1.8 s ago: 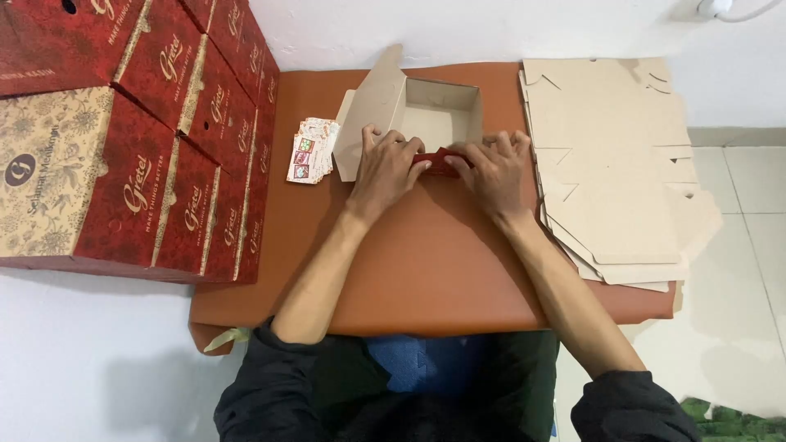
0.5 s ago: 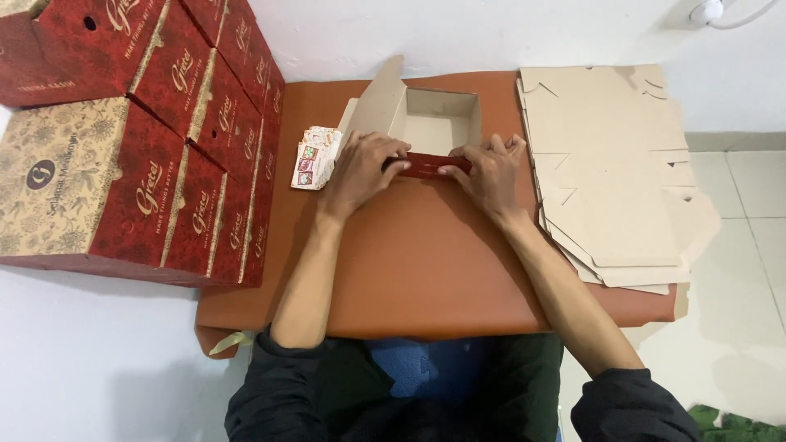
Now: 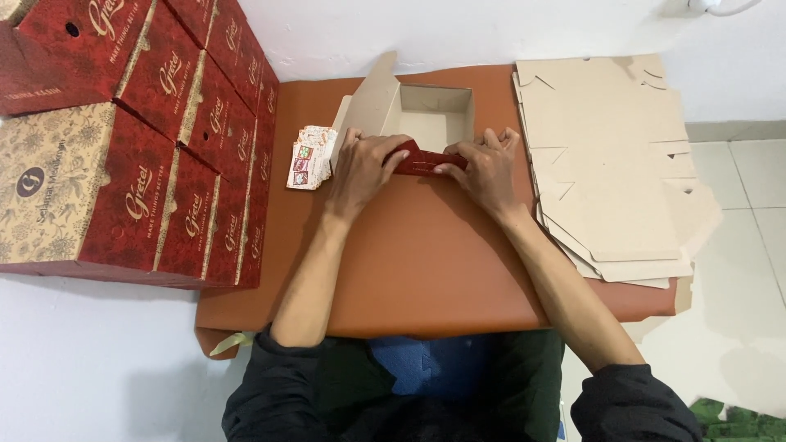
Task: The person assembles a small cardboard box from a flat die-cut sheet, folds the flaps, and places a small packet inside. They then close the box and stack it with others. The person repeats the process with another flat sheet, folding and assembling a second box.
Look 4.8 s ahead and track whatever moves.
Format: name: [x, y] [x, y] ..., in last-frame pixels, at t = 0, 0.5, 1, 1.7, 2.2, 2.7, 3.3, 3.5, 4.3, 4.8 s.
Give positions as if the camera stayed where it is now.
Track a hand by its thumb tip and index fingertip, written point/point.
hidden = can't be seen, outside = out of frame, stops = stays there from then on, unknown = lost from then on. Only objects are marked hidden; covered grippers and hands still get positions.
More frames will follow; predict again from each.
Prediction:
red cardboard box with tan patterned lid: [419, 130] [420, 129] [420, 130] [433, 135] [436, 152] [434, 156] [434, 154] [437, 154] [437, 153] [439, 141]
small white printed packet: [301, 166] [301, 166] [301, 166] [301, 166] hidden hidden [306, 113] [382, 128] [421, 166] [421, 166]
left hand: [410, 152]/[411, 142] [416, 154]/[415, 152] [418, 158]/[413, 155] [420, 164]/[421, 167] [324, 136]/[315, 116] [305, 162]/[293, 141] [305, 118]/[304, 115] [376, 130]/[384, 103] [364, 117]/[356, 104] [372, 115]/[361, 104]
right hand: [438, 167]/[449, 155] [435, 167]/[447, 156] [435, 168]/[445, 157] [469, 143]/[470, 135] [461, 160]/[455, 158] [478, 160]/[467, 159] [478, 156]/[469, 152] [474, 157]/[465, 147] [490, 142]/[485, 117] [510, 118]/[546, 87]

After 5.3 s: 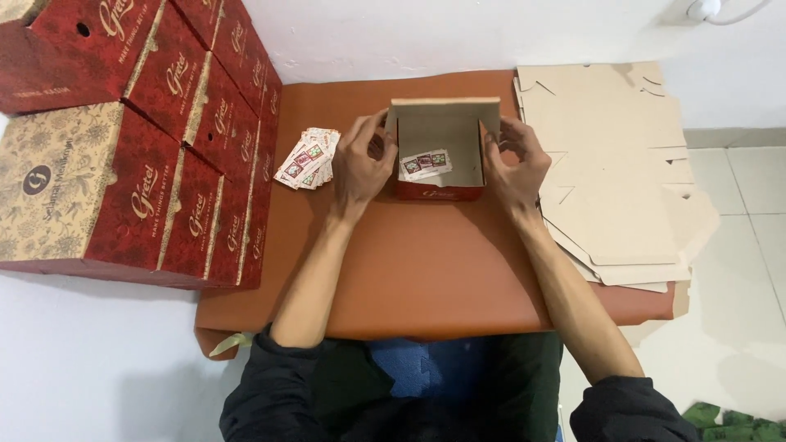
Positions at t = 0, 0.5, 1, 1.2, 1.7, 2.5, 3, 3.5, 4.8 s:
left hand: [387, 139]/[390, 116] [394, 156]/[404, 129] [397, 164]/[404, 132] [398, 162]/[404, 130] [398, 163]/[404, 132] [398, 178]/[404, 138] [392, 189]/[402, 137] [391, 191]/[401, 142] [425, 172]/[439, 152]
right hand: [487, 133]/[498, 118] [485, 147]/[493, 118] [486, 156]/[487, 120] [485, 155]/[486, 120] [484, 158]/[477, 129] [471, 161]/[471, 134] [469, 168]/[468, 136] [477, 174]/[457, 143] [457, 173]/[452, 140]

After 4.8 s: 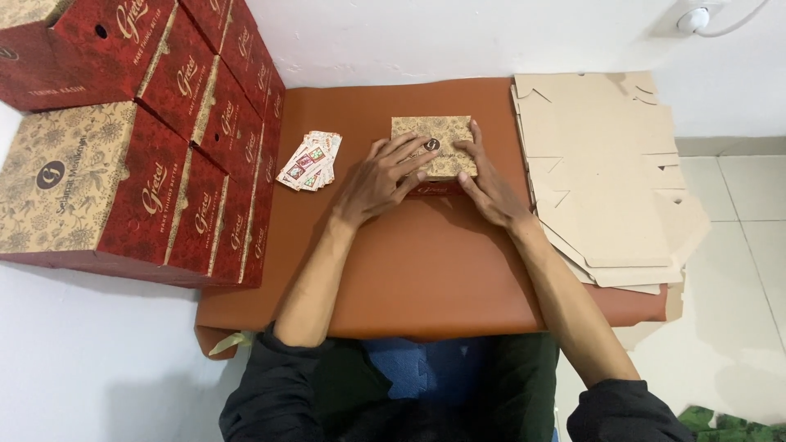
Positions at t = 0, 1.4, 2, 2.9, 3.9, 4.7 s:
red cardboard box with tan patterned lid: [432, 152] [443, 130] [454, 125] stops
left hand: [425, 174]/[438, 156] [435, 179]/[431, 170] [424, 156]/[420, 150] [434, 154]/[421, 158] [438, 153]/[417, 158] [440, 157]/[416, 160]
right hand: [456, 176]/[452, 144] [462, 157]/[471, 152] [467, 152]/[472, 149] stops

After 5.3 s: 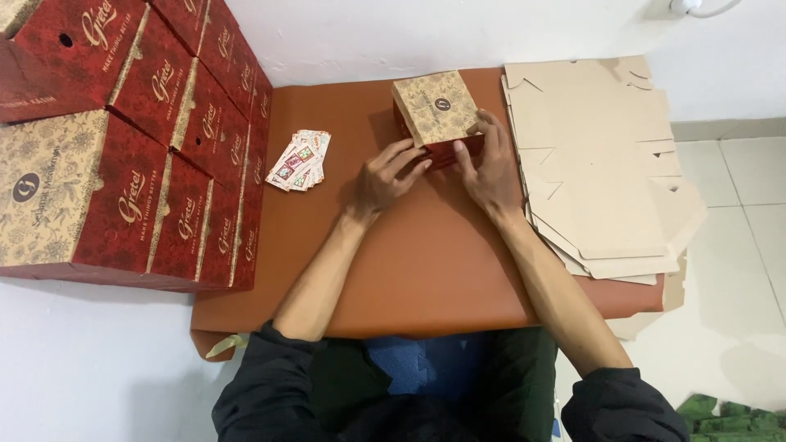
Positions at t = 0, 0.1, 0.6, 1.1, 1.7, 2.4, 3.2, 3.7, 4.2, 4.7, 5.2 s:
red cardboard box with tan patterned lid: [437, 115] [439, 117] [446, 121] [450, 127] [454, 133] [448, 132] [440, 130] [438, 129] [439, 129] [424, 129] [422, 129]
left hand: [428, 163]/[424, 151] [434, 168]/[428, 158] [436, 169]/[440, 160] [393, 141]/[404, 120] [410, 155]/[417, 148] [415, 162]/[422, 147] [422, 181]/[415, 125] [418, 169]/[420, 129] [414, 167]/[419, 132] [433, 178]/[416, 127] [447, 179]/[411, 124]
right hand: [456, 141]/[468, 133] [445, 151]/[468, 132] [443, 157]/[440, 135] [467, 162]/[443, 141] [460, 148]/[449, 140] [494, 132]/[487, 95] [466, 144]/[462, 117] [473, 138]/[464, 113] [494, 137]/[476, 119] [445, 157]/[440, 155] [439, 161]/[439, 156]

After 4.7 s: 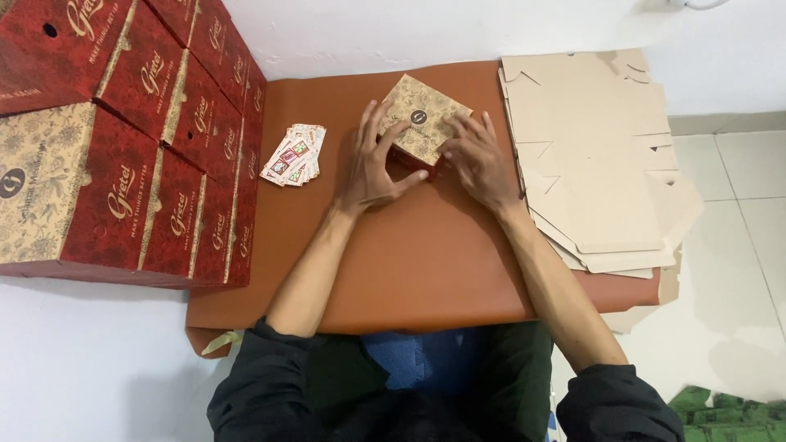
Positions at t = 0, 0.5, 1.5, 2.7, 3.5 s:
red cardboard box with tan patterned lid: [420, 124] [418, 124] [348, 102] outside outside
stack of red and tan boxes: [119, 203] [119, 203] [119, 203] [119, 203] [114, 258]
left hand: [430, 174]/[412, 122] [444, 175]/[407, 119] [377, 213]/[328, 169] [166, 281]/outside [222, 313]/[99, 335]
right hand: [441, 152]/[437, 150] [435, 156]/[435, 151] [438, 108]/[436, 73] [128, 175]/[173, 100] [159, 271]/[196, 210]

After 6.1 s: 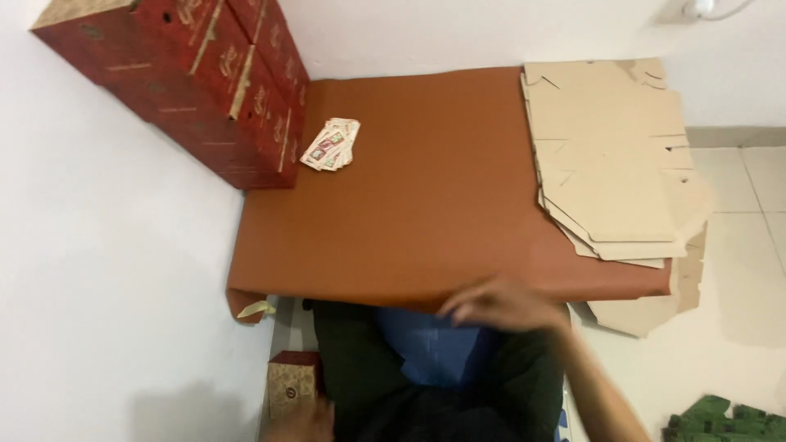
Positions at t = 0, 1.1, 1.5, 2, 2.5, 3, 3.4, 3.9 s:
flat die-cut cardboard sheet: [610, 152] [603, 156] [604, 151] [610, 155] [615, 152] [613, 126] [622, 134] [619, 148]
left hand: [333, 407]/[333, 420] [545, 136]/[531, 135] [536, 131]/[532, 144] [538, 136]/[530, 120] [574, 108]/[555, 110] [556, 92]/[564, 80] [558, 104]/[557, 99] [547, 118]/[548, 109]
right hand: [457, 315]/[443, 315] [663, 133]/[679, 128] [663, 132]/[685, 126] [665, 138]/[684, 130] [674, 137]/[686, 134] [672, 135]/[683, 131] [713, 125]/[687, 128] [679, 146]/[680, 136]

